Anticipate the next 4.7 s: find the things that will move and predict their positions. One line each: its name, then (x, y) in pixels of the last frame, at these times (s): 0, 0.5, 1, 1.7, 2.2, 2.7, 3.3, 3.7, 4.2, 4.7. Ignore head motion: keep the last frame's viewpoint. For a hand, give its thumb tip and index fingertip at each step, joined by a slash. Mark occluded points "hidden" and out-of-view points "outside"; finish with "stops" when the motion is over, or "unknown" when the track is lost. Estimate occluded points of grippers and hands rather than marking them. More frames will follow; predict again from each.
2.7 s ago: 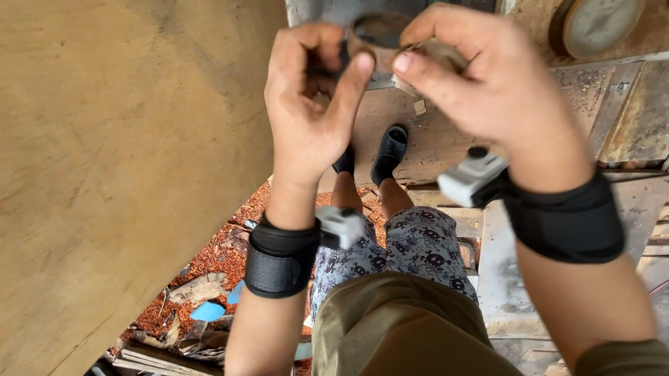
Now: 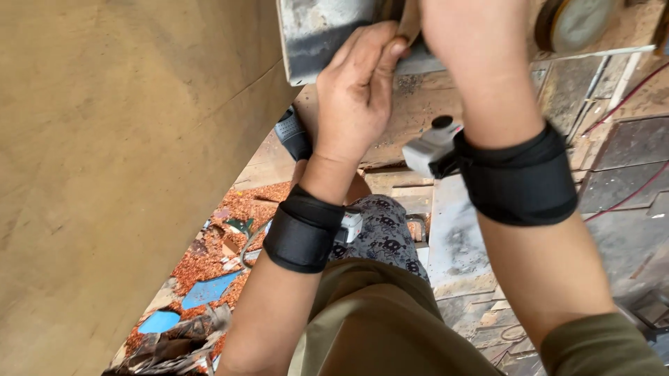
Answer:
rusty metal ring: (403, 17) (397, 12) (396, 11) (396, 17) (403, 28) (404, 24) (407, 34) (410, 41) (460, 7) (444, 12)
torn piece of sandpaper: hidden (410, 1) (414, 6) (406, 15) hidden hidden (412, 46) (478, 51) (572, 58) (578, 82)
left hand: (400, 43)/(398, 29) (402, 43)/(400, 30) (401, 41)/(399, 32) (398, 42)/(397, 33) (405, 47)/(401, 38) (408, 46)/(405, 38) (401, 47)/(402, 38) (405, 54)/(402, 43) (443, 64)/(445, 56) (403, 55)/(427, 37)

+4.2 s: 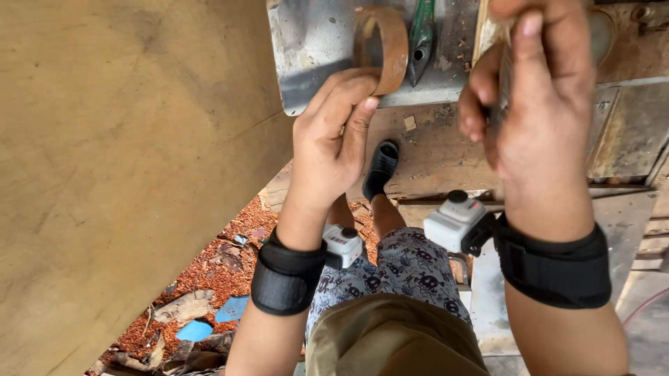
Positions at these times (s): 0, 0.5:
torn piece of sandpaper: (502, 89) (520, 111)
left hand: (375, 98)/(375, 91) (357, 91)/(376, 74)
right hand: (531, 40)/(497, 37) (553, 110)/(512, 78)

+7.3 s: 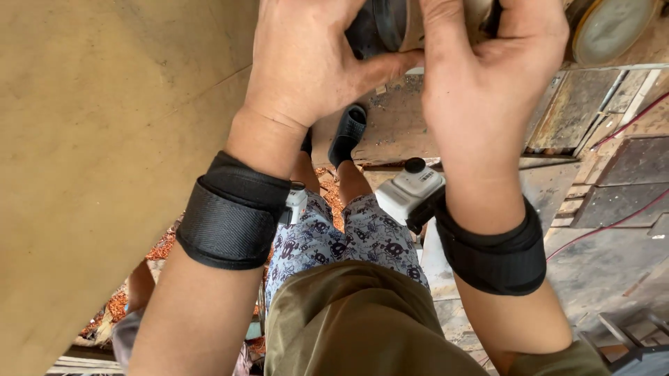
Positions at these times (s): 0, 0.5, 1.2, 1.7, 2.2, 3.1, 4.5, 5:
rusty metal ring: hidden hidden (376, 5) outside outside (381, 14) (385, 13) (393, 3)
torn piece of sandpaper: (476, 19) (427, 27) (428, 8) (454, 6) (444, 38) (439, 17) (549, 40) (488, 53)
right hand: outside (399, 18)/(412, 12) (398, 2)/(408, 4) outside (431, 23)/(446, 10) outside (594, 29)/outside (489, 59)/(510, 65)

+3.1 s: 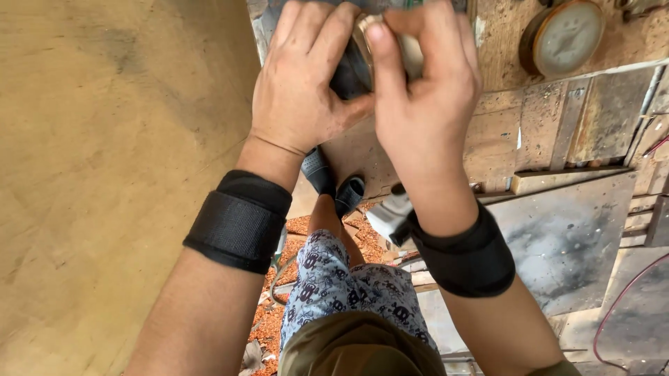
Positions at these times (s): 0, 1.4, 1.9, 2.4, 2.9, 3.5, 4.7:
rusty metal ring: (362, 52) (362, 52) (368, 43) (374, 28) (380, 47) (336, 39) (333, 39)
torn piece of sandpaper: (401, 50) (507, 52) (459, 70) (457, 69) (410, 78) (350, 66) (335, 45)
left hand: (372, 89)/(351, 8) (391, 75)/outside (400, 66)/outside (399, 60)/(346, 23) (397, 82)/(380, 64) (358, 79)/(350, 73) (354, 73)/(336, 68)
right hand: (375, 27)/(397, 29) (544, 37)/(489, 1) (459, 75)/(482, 77) (444, 71)/(458, 30) (417, 69)/(412, 19) (355, 74)/(338, 9) (342, 54)/(326, 19)

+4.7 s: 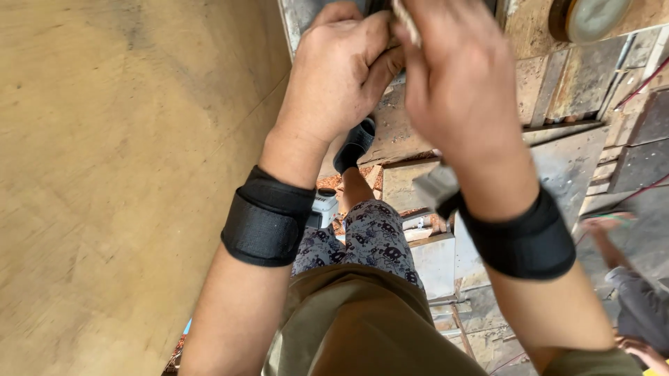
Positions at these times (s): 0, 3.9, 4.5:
rusty metal ring: (385, 10) hidden (406, 11)
torn piece of sandpaper: (406, 19) (388, 56) hidden
left hand: (403, 48)/(385, 42) (395, 46)/(388, 36) (422, 46)/(393, 35)
right hand: (409, 29)/outside (400, 59)/(389, 41) unknown

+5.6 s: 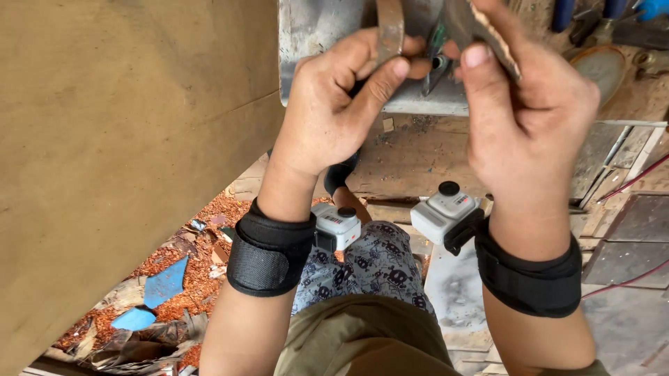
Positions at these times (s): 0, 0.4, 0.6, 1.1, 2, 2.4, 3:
rusty metal ring: (389, 26) (379, 43) (381, 46) (375, 62) stops
torn piece of sandpaper: (481, 33) (404, 58) (396, 70) (393, 63) (388, 52) (388, 60) (389, 73)
left hand: (401, 62)/(401, 45) (395, 81)/(396, 66) (392, 83)/(395, 62) (384, 86)/(376, 80) (380, 76)/(380, 57) (385, 74)/(379, 65) (384, 80)/(374, 74)
right hand: (472, 61)/(479, 15) (412, 81)/(406, 49) (403, 84)/(393, 41) (381, 43)/(382, 40) (405, 51)/(403, 58) (430, 57)/(435, 53) (408, 76)/(390, 65)

